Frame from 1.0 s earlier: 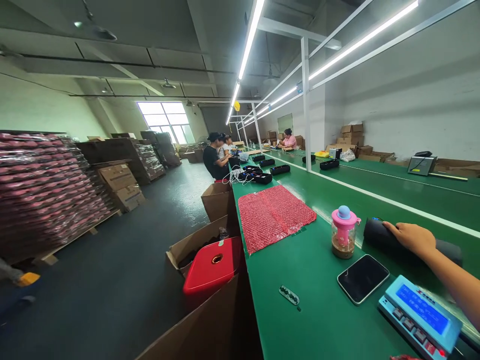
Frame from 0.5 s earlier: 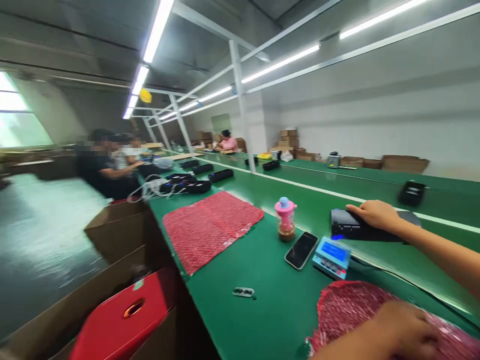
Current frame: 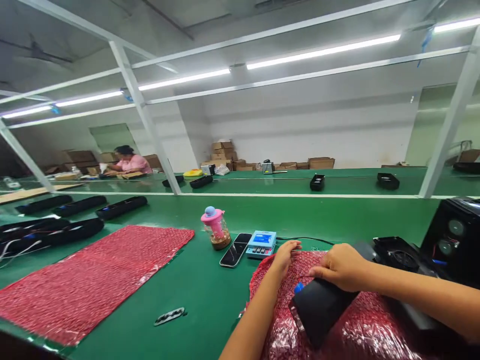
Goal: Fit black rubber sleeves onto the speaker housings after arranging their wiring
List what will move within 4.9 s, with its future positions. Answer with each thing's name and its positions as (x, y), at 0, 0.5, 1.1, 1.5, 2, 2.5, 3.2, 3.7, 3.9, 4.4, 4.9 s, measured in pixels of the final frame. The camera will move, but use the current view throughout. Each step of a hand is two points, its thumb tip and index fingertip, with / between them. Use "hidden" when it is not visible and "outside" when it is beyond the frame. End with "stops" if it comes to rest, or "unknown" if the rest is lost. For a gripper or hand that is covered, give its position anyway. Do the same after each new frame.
black speaker housing with two drivers: (327, 304) (319, 319) (325, 331) outside outside (321, 319) outside outside outside (336, 349) (335, 346)
black textured rubber sleeve: (405, 272) (405, 272) (406, 288) (334, 278) (331, 317) outside (310, 340) (305, 338) (305, 336) (311, 318) (317, 312)
right hand: (308, 270)/(331, 278) (321, 353)/(330, 338) (396, 255)/(404, 268) (355, 278)/(352, 284) unknown

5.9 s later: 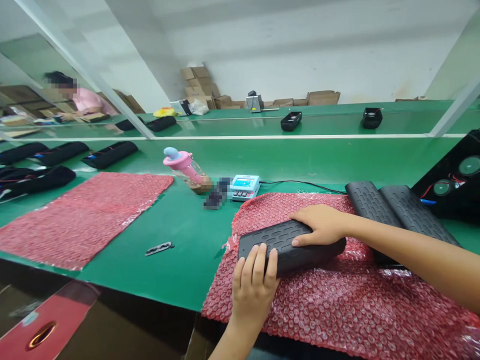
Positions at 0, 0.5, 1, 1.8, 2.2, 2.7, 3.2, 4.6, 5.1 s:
black speaker housing with two drivers: (295, 263) (292, 267) (299, 264) (311, 263) (313, 261) (286, 252) (291, 246) (295, 259) (296, 259)
black textured rubber sleeve: (289, 242) (286, 245) (291, 243) (301, 242) (302, 243) (287, 227) (289, 223) (295, 238) (295, 237)
left hand: (274, 267)/(275, 252) (281, 279)/(275, 255) (287, 275)/(285, 226) (286, 272)/(285, 224) (285, 274)/(286, 227) (282, 251)/(284, 217) (282, 267)/(279, 221) (280, 269)/(281, 254) (280, 269)/(282, 253)
right hand: (291, 245)/(291, 225) (290, 254)/(294, 229) (289, 245)/(294, 229) (315, 174)/(331, 203) (292, 208)/(311, 228) (322, 248)/(306, 219) (326, 243)/(307, 217) (335, 258)/(310, 225) (335, 258)/(309, 226)

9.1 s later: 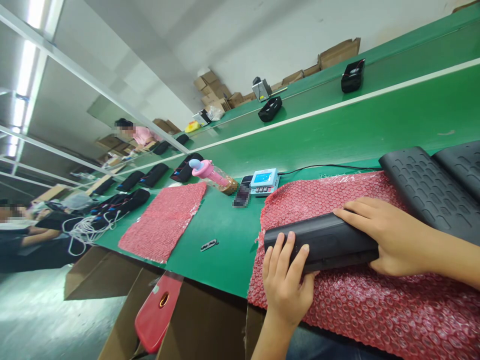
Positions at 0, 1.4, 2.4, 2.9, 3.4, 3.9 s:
black speaker housing with two drivers: (325, 254) (327, 259) (320, 272) stops
black textured rubber sleeve: (321, 229) (321, 233) (320, 240) stops
left hand: (308, 264)/(308, 249) (306, 256)/(308, 226) (313, 287)/(316, 223) (312, 281)/(316, 222) stops
right hand: (374, 251)/(336, 215) (374, 255)/(337, 219) (375, 262)/(336, 235) (371, 260)/(334, 230) stops

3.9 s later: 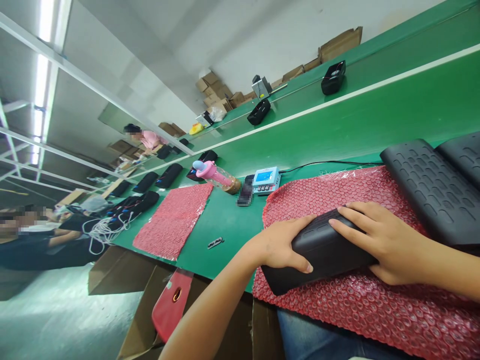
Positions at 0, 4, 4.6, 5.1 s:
black speaker housing with two drivers: (321, 265) (326, 258) (324, 255) (328, 285)
black textured rubber sleeve: (317, 236) (320, 229) (317, 229) (319, 251)
left hand: (312, 274)/(316, 219) (309, 270)/(314, 217) (308, 263)/(312, 216) (321, 292)/(317, 223)

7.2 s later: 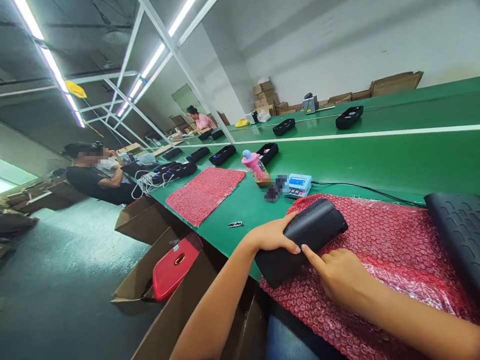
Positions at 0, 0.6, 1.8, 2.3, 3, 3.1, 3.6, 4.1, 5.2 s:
black speaker housing with two drivers: (303, 254) (302, 256) (304, 258) (304, 266) (305, 250) (302, 246) (299, 238) (301, 238) (299, 235)
black textured rubber sleeve: (301, 227) (306, 228) (309, 235) (299, 237) (306, 231) (303, 227) (299, 220) (300, 221) (297, 217)
left hand: (300, 254)/(303, 214) (308, 230)/(307, 214) (347, 233)/(344, 217) (353, 255)/(347, 230) (343, 234)/(345, 228) (338, 226)/(342, 222) (335, 216)/(339, 215) (342, 211)/(333, 214) (334, 200)/(328, 204)
right hand: (324, 269)/(304, 248) (319, 279)/(299, 256) (316, 280)/(297, 261) (315, 289)/(301, 272) (315, 281)/(297, 257) (314, 274)/(297, 249) (301, 260)/(291, 241) (304, 262)/(292, 243) (308, 256)/(294, 237)

